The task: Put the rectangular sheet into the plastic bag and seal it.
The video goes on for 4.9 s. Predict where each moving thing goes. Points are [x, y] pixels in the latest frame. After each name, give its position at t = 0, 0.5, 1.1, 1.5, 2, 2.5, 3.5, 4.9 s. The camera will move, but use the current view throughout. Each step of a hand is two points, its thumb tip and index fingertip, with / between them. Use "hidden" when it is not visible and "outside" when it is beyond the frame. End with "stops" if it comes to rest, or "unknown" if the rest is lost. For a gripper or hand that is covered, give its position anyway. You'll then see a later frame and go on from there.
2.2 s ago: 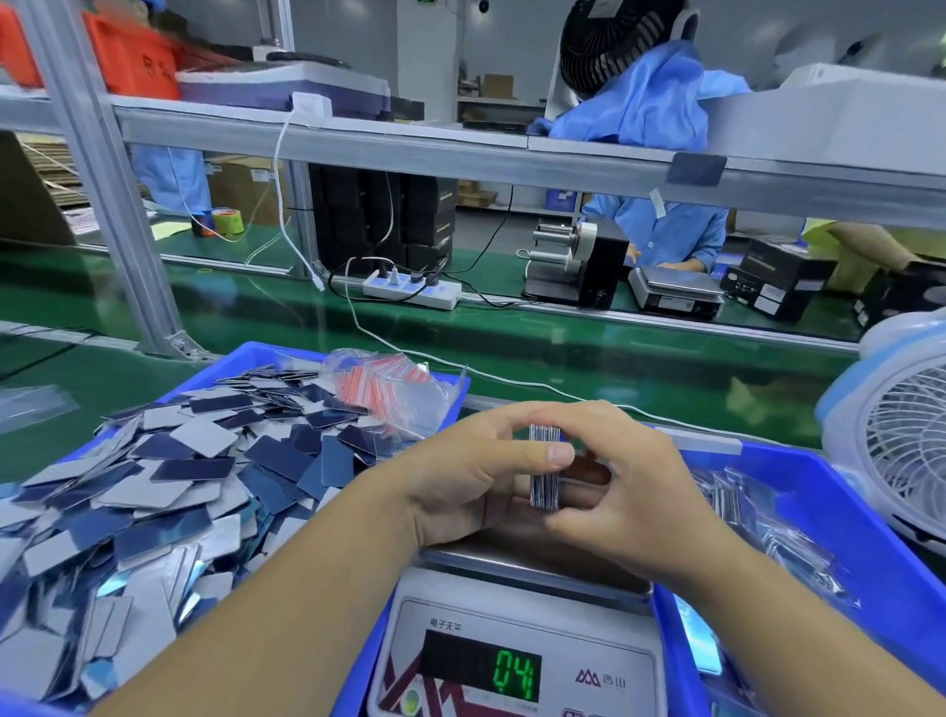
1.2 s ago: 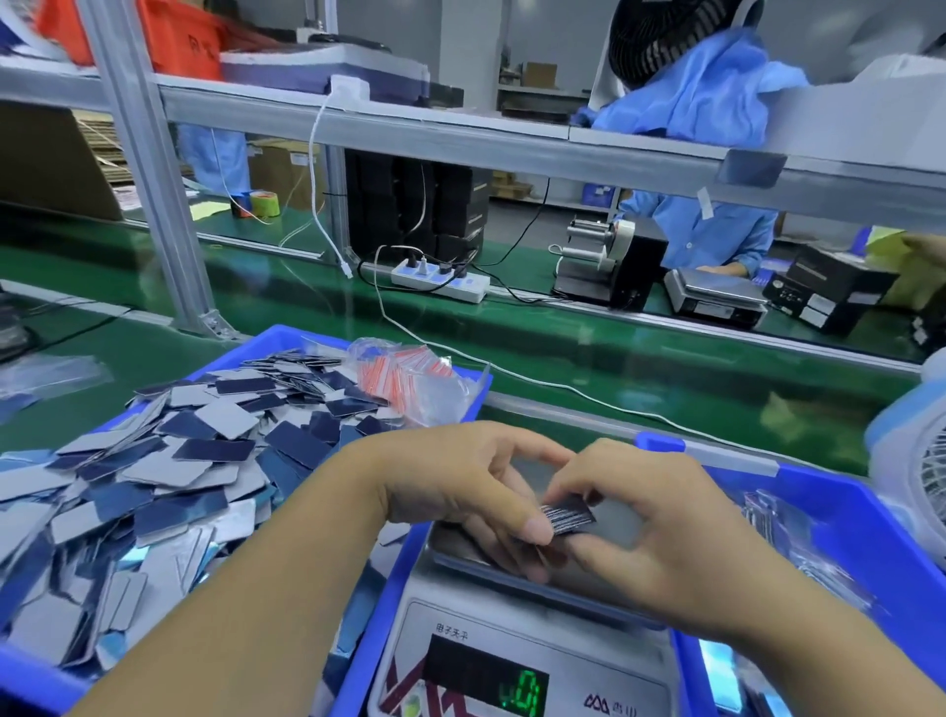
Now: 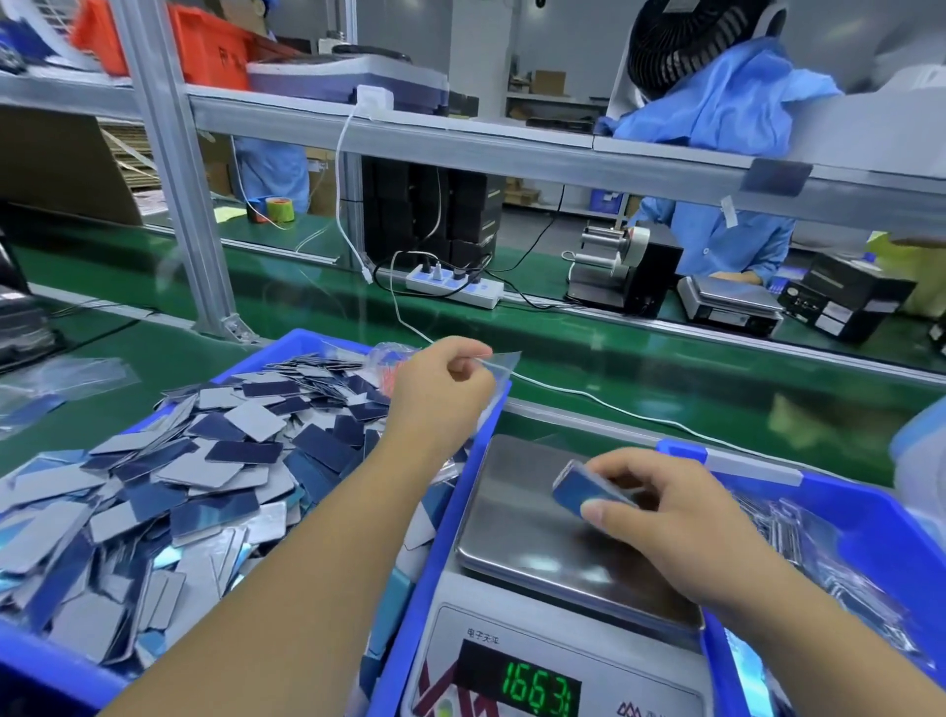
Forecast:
neat stack of blue rectangular sheets: [590, 491] [622, 453] [650, 436] [638, 441] [593, 510] [614, 464] [619, 471] [566, 427]
small clear zip bag: [480, 378] [572, 436] [589, 418] [576, 419] [535, 390] [531, 389] [555, 407] [575, 412]
left hand: [473, 373]/[492, 354] [568, 410]/[574, 404] [622, 460]/[625, 459] [615, 484]/[618, 488] [577, 421]/[573, 431] [570, 381]/[540, 423] [606, 450]/[615, 434] [639, 466]/[634, 436]
right hand: [582, 507]/[576, 488] [623, 466]/[610, 433] [633, 443]/[643, 405] [617, 453]/[635, 411] [576, 523]/[574, 513] [598, 472]/[600, 438] [596, 479]/[611, 440] [614, 440]/[600, 438]

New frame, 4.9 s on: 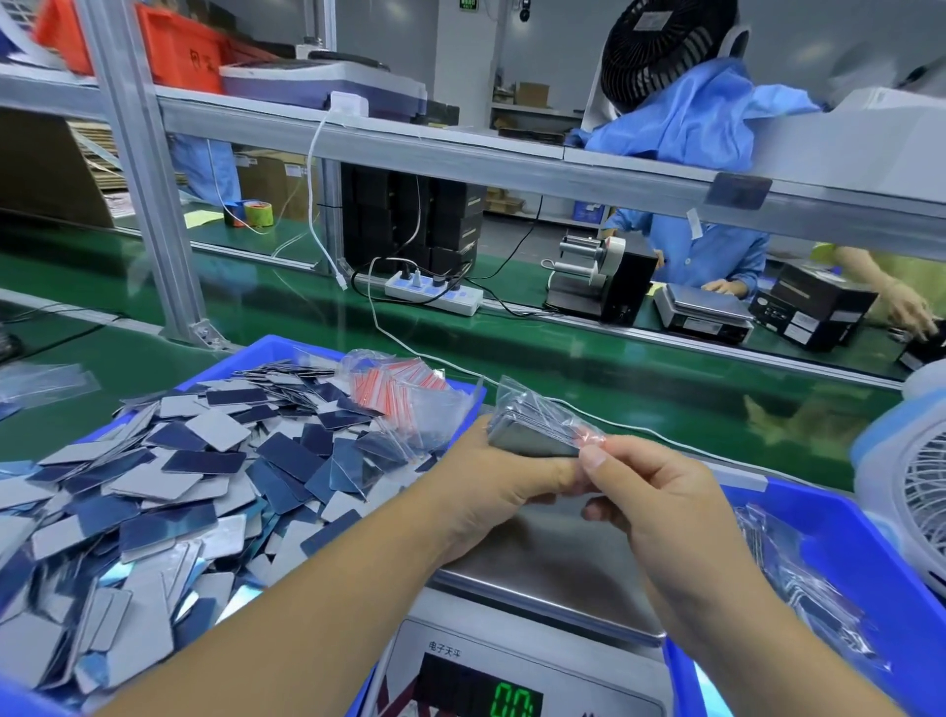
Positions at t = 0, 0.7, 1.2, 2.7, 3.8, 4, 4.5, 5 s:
neat stack of blue rectangular sheets: [532, 435] [571, 511] [562, 499] [613, 495] [566, 520] [566, 520] [584, 532] hidden
small clear zip bag: [541, 420] [571, 499] [563, 489] [610, 483] [563, 526] [563, 526] [575, 528] hidden
left hand: [600, 474]/[597, 443] [568, 463]/[578, 462] [555, 454]/[548, 452] [514, 437]/[514, 439] [427, 431]/[429, 435] [424, 434]/[420, 437] [426, 448]/[414, 451] [424, 452]/[420, 457]
right hand: [576, 448]/[563, 446] [581, 471]/[582, 440] [590, 463]/[596, 439] [627, 452]/[650, 443] [608, 465]/[606, 485] [600, 475]/[594, 491] [565, 554]/[531, 487] [677, 509]/[726, 546]

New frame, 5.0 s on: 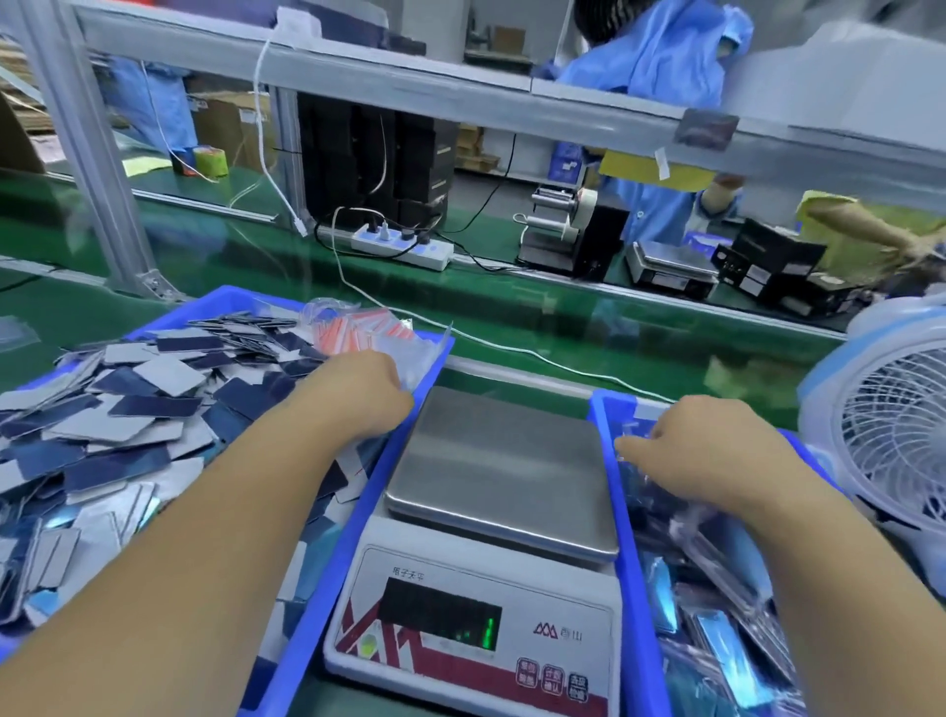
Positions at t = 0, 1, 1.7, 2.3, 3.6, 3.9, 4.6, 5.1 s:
handful of blue and grey rectangular sheets: hidden hidden hidden hidden [335, 368] [338, 368] [353, 434] [345, 434]
left hand: [389, 396]/[386, 402] [344, 459]/[336, 399] [288, 333]/[295, 325] [325, 406]/[348, 388] [293, 354]/[286, 368] [300, 360]/[274, 366] [344, 447]/[325, 417] [344, 439]/[339, 396]
right hand: [633, 442]/[677, 473] [536, 439]/[577, 475] [531, 445]/[560, 481] stops

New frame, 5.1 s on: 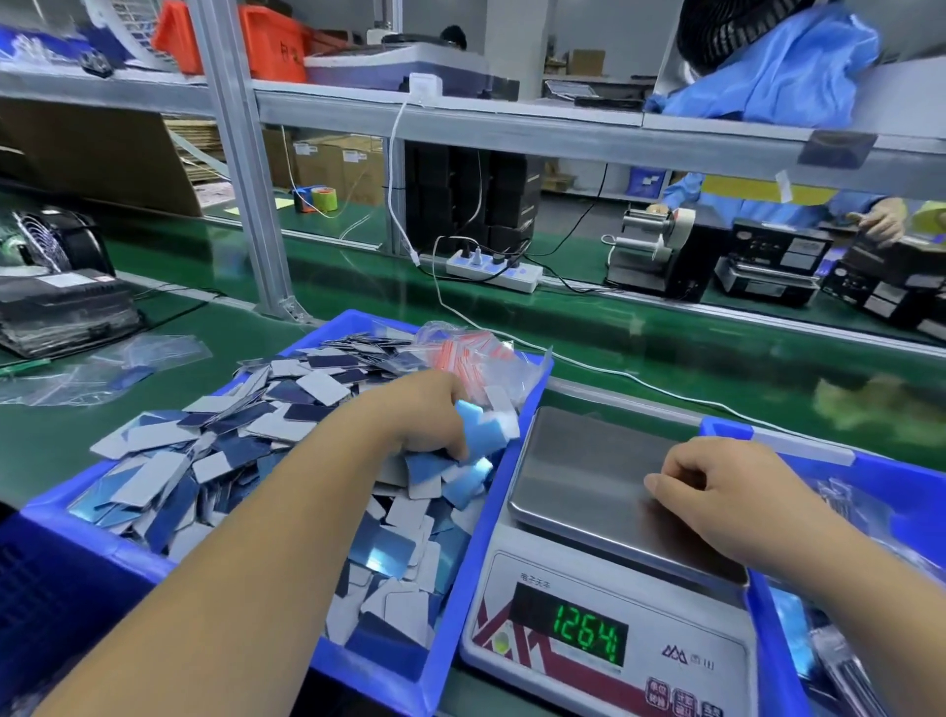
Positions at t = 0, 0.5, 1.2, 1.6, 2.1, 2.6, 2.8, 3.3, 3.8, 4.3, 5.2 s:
handful of blue and grey rectangular sheets: [466, 446] [448, 413] [436, 388] [607, 451] [615, 489] stops
blue rectangular sheet: hidden hidden hidden hidden hidden hidden hidden hidden [482, 371] [620, 458] hidden
left hand: [465, 452]/[459, 412] [454, 412]/[446, 388] [432, 385]/[420, 375] [611, 445]/[616, 403] [601, 423]/[607, 419] [462, 478]/[449, 446] [466, 485]/[450, 450] [458, 432]/[461, 423] [481, 374]/[481, 363] [620, 456]/[617, 446] [617, 532]/[621, 437]
right hand: [647, 473]/[674, 504] [650, 472]/[677, 505] [650, 474]/[676, 507] [709, 425]/[726, 467] [693, 436]/[718, 476] [670, 443]/[696, 484] [666, 446]/[691, 485] [665, 441]/[688, 482] [669, 440]/[691, 479] [680, 437]/[704, 477] [626, 560]/[601, 452]

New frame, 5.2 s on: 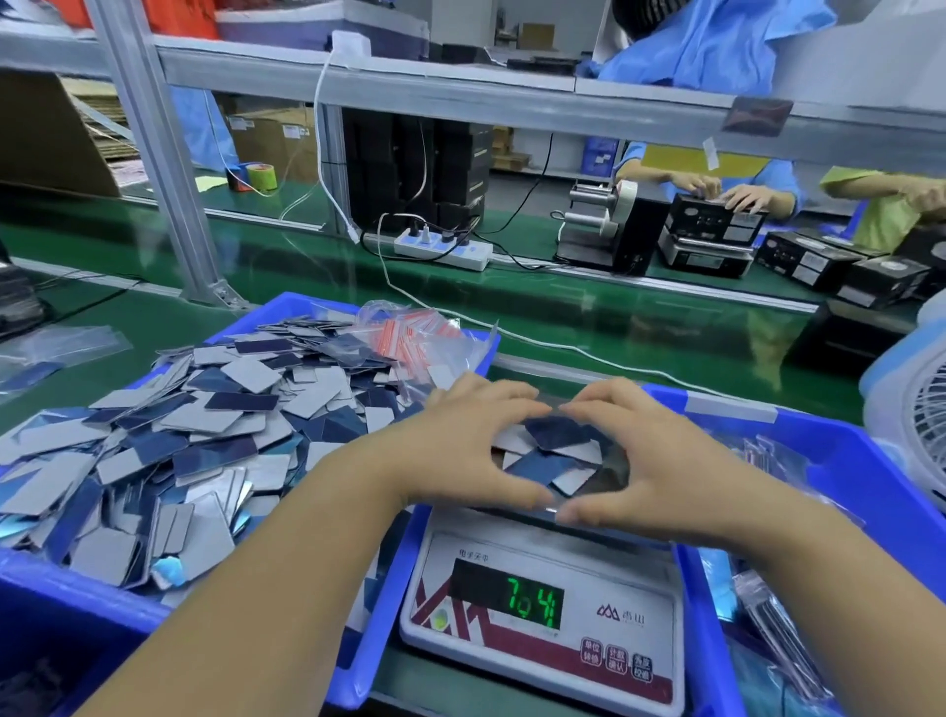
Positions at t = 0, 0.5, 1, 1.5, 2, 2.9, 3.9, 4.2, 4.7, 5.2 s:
handful of blue and grey rectangular sheets: [550, 454] [554, 472] [555, 466] [556, 463] [575, 434] [578, 438] [589, 435] [582, 432] [589, 419] [595, 414]
left hand: [553, 498]/[558, 406] [545, 515]/[564, 437] [539, 490]/[551, 456] [536, 486]/[547, 458] [560, 441]/[583, 402] [559, 486]/[563, 403] [553, 469]/[542, 437] [552, 446]/[541, 397] [526, 414]/[530, 407] [547, 422]/[550, 395]
right hand: [558, 525]/[536, 421] [557, 542]/[541, 446] [548, 499]/[549, 459] [571, 491]/[553, 469] [556, 442]/[572, 437] [584, 447]/[589, 435] [597, 437]/[588, 418] [590, 448]/[581, 434] [602, 431]/[580, 411] [602, 432]/[587, 417]

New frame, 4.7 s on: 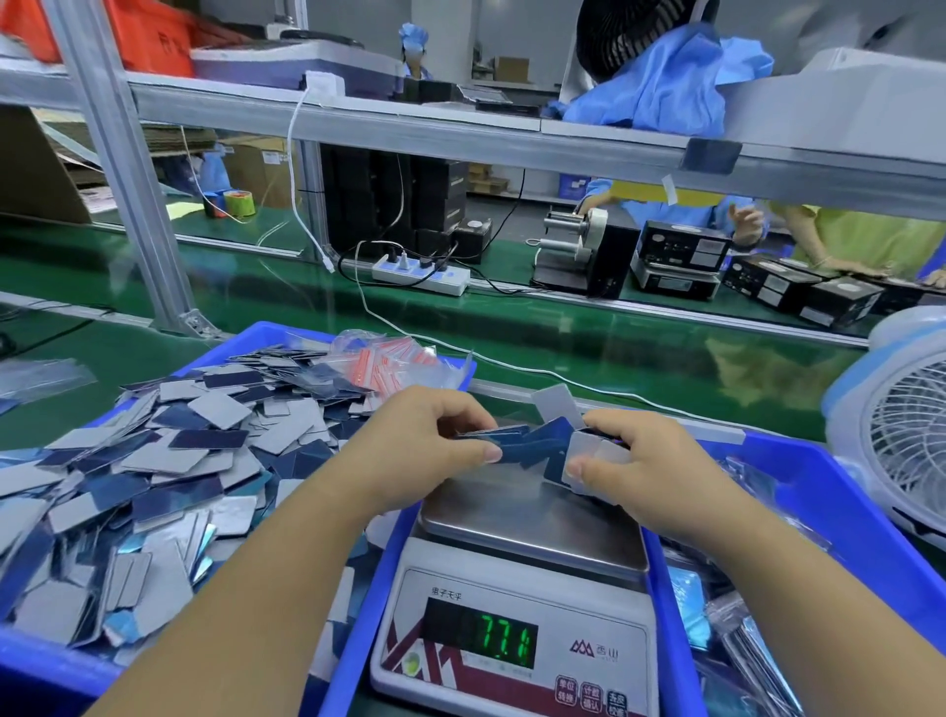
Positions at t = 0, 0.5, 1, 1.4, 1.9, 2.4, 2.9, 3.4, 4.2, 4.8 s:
handful of blue and grey rectangular sheets: [559, 451] [563, 447] [564, 448] [558, 475] [552, 479] [539, 459] [543, 473] [542, 475] [567, 474] [532, 462]
left hand: [497, 447]/[501, 440] [518, 454]/[520, 428] [515, 440]/[498, 435] [539, 492]/[521, 479] [564, 503]/[539, 448] [555, 488]/[558, 447] [556, 490]/[558, 469] [550, 501]/[542, 426] [561, 451]/[579, 435] [505, 435]/[533, 431]
right hand: [573, 462]/[550, 442] [572, 463]/[557, 449] [569, 462]/[553, 449] [561, 469]/[547, 453] [547, 436]/[550, 471] [529, 455]/[526, 435] [566, 393]/[570, 423] [589, 469]/[574, 487] [552, 491]/[546, 476] [523, 470]/[526, 460]

